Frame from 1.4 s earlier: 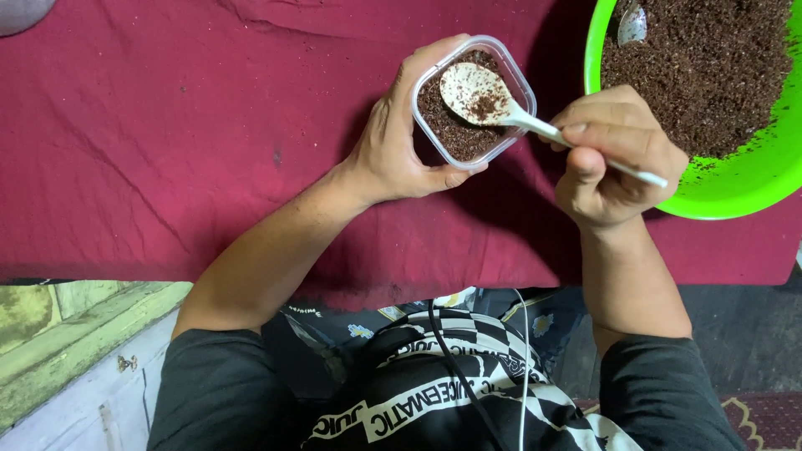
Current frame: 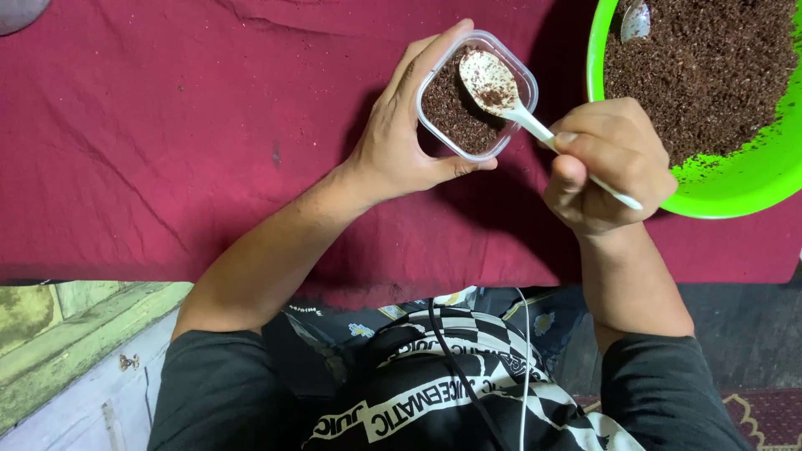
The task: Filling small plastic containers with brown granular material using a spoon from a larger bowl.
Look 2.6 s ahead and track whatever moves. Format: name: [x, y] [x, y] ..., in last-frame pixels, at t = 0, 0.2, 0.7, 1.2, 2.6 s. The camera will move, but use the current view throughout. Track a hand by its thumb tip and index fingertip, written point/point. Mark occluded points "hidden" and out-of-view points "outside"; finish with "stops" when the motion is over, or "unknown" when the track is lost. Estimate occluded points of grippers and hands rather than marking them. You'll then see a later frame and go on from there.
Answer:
small clear plastic container of brown granules: [476, 98] [475, 96] [473, 108] [482, 117] [548, 39]
white plastic spoon: [536, 128] [540, 125] [747, 117] [715, 134] outside
left hand: [498, 167]/[459, 28] [498, 164]/[457, 27] [478, 183]/[468, 52] [484, 190]/[482, 58] [530, 129]/outside
right hand: [563, 161]/[565, 142] [575, 156]/[577, 140] outside/[769, 141] [739, 129]/[729, 142] [558, 117]/outside

